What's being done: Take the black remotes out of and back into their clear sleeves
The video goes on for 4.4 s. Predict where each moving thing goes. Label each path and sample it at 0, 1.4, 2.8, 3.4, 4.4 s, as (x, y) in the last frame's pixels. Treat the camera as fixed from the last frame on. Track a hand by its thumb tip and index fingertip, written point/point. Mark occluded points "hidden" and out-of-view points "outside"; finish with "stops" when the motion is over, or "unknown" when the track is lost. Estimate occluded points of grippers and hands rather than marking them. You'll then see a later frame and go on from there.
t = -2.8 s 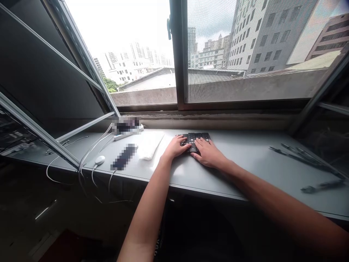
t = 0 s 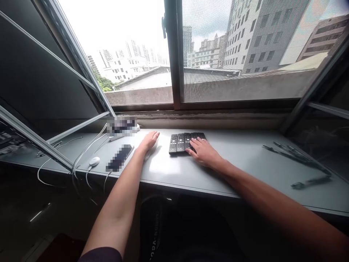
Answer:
clear plastic sleeve: (149, 146) (177, 128) (175, 136) (174, 136) (164, 135)
left hand: (159, 134)/(158, 133) (172, 121)/(172, 122) (175, 127)/(177, 130) (171, 126)/(172, 137) (155, 127)/(165, 126)
right hand: (186, 150)/(189, 142) (186, 145)/(187, 130) (183, 145)/(175, 140) (182, 145)/(175, 137) (174, 159)/(171, 138)

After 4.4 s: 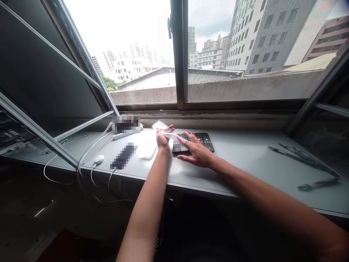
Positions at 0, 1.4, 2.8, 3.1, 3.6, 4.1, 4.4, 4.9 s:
black remote control: (208, 142) (208, 142) (207, 141) (208, 141) (208, 133) (199, 136) (199, 136) (197, 137)
left hand: (159, 126)/(169, 126) (157, 126)/(159, 128) (166, 128)/(164, 128) stops
right hand: (178, 158)/(175, 137) (178, 163)/(173, 143) (209, 139)/(213, 130) (205, 139)/(207, 135) (206, 130)/(206, 133) (199, 131)/(196, 133) stops

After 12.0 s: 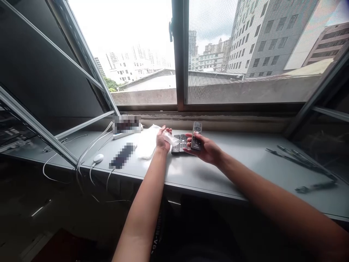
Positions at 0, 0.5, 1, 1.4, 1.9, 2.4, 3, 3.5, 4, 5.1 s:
black remote control: (196, 136) (197, 139) (196, 137) (194, 135) (194, 137) (191, 133) (193, 134) (192, 132) (189, 143) (183, 145)
left hand: (166, 127)/(164, 127) (165, 127)/(164, 127) (165, 127)/(164, 127) (165, 127)/(164, 127) (165, 127)/(164, 127) (165, 127)/(164, 127) (163, 126)/(164, 128) (160, 125)/(162, 128) (157, 123)/(162, 127) (161, 124)/(164, 125)
right hand: (192, 134)/(189, 133) (196, 134)/(188, 134) (198, 131)/(191, 133) (195, 133)/(194, 132) (190, 141)/(192, 134) (191, 135)/(190, 134) (193, 138)/(190, 131) (196, 142)/(194, 134) (187, 153)/(185, 147) (188, 147)/(191, 154)

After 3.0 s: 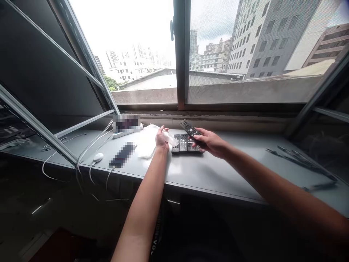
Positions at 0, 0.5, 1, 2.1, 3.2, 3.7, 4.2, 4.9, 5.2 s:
clear plastic sleeve: (167, 138) (166, 135) (167, 133) (166, 132) (168, 123) (171, 126) (168, 131) (166, 135) (164, 131)
black remote control: (193, 134) (193, 131) (190, 143) (184, 144) (180, 137) (179, 134) (174, 137) (169, 136) (167, 133)
left hand: (163, 126)/(164, 127) (160, 124)/(163, 127) (157, 122)/(162, 126) (161, 123)/(164, 124) (182, 127)/(181, 123) (174, 122)/(179, 123) (168, 123)/(169, 122) (158, 125)/(159, 127) (165, 123)/(164, 124)
right hand: (193, 137)/(191, 130) (196, 142)/(194, 133) (188, 152)/(186, 146) (188, 147)/(191, 153) (187, 146)/(190, 153) (188, 145)/(189, 151) (184, 152)/(179, 147) (186, 151)/(181, 143) (187, 151)/(180, 143)

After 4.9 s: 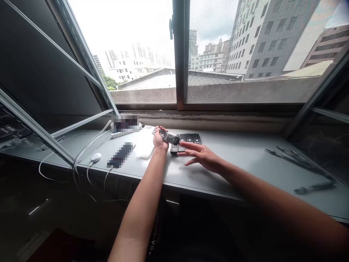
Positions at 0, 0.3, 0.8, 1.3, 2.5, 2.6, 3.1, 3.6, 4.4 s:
clear plastic sleeve: (165, 135) (163, 131) (170, 125) (170, 131) (186, 140) stops
black remote control: (168, 137) (167, 134) (171, 126) (170, 131) (186, 138) stops
left hand: (157, 126)/(158, 127) (164, 123)/(163, 125) (183, 128)/(181, 124) (169, 125)/(174, 122) (189, 133)/(200, 132) (189, 133)/(201, 133) (189, 136)/(198, 133) (191, 139)/(198, 140) (190, 136)/(194, 140)
right hand: (185, 152)/(180, 144) (186, 152)/(179, 144) (189, 144)/(182, 136) (189, 144)/(183, 137) (182, 158)/(182, 156) (182, 157)/(182, 156) (184, 157)/(181, 159) (188, 152)/(189, 157) (195, 143)/(193, 141)

